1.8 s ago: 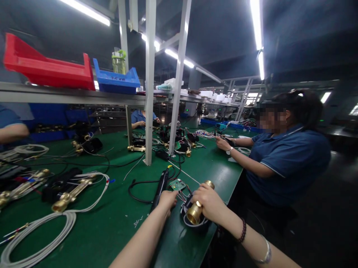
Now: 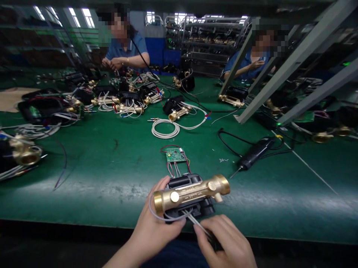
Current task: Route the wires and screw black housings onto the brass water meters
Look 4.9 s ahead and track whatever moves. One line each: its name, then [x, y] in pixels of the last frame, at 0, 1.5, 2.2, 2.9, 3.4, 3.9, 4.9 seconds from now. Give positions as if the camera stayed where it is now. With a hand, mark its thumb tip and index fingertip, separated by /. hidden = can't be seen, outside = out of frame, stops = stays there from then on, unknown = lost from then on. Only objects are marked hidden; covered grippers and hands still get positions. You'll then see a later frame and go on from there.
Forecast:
left hand: [176, 217]/[168, 180] [182, 214]/[168, 180] [178, 213]/[169, 179] [184, 216]/[168, 178] [183, 218]/[166, 179] unknown
right hand: [199, 227]/[197, 237] [196, 221]/[191, 220] [193, 220]/[188, 226] [198, 225]/[192, 227] [195, 235]/[180, 231] [164, 232]/[154, 227] [205, 232]/[195, 230]

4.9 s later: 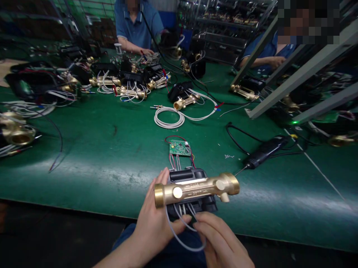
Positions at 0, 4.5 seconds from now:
small black plastic strip: [229, 125] [235, 173]
right hand: [205, 231]/[194, 227] [243, 179]/[233, 177]

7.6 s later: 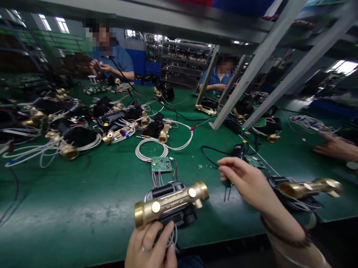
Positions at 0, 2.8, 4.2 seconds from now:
brass water meter with black housing and wired circuit board: [172, 206] [178, 206] [181, 205]
black electric screwdriver: [236, 158] [235, 213] [225, 227]
left hand: [162, 237]/[171, 226] [164, 235]/[171, 228] [169, 233]/[171, 227]
right hand: [217, 168]/[214, 169] [249, 212]/[249, 172] [257, 223]/[257, 182]

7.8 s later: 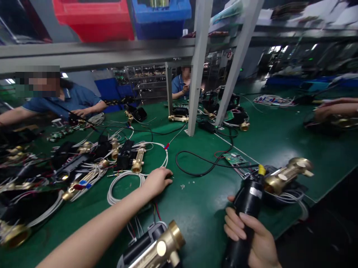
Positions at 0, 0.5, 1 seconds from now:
left hand: [172, 180]/[171, 177] [161, 183]/[167, 182] outside

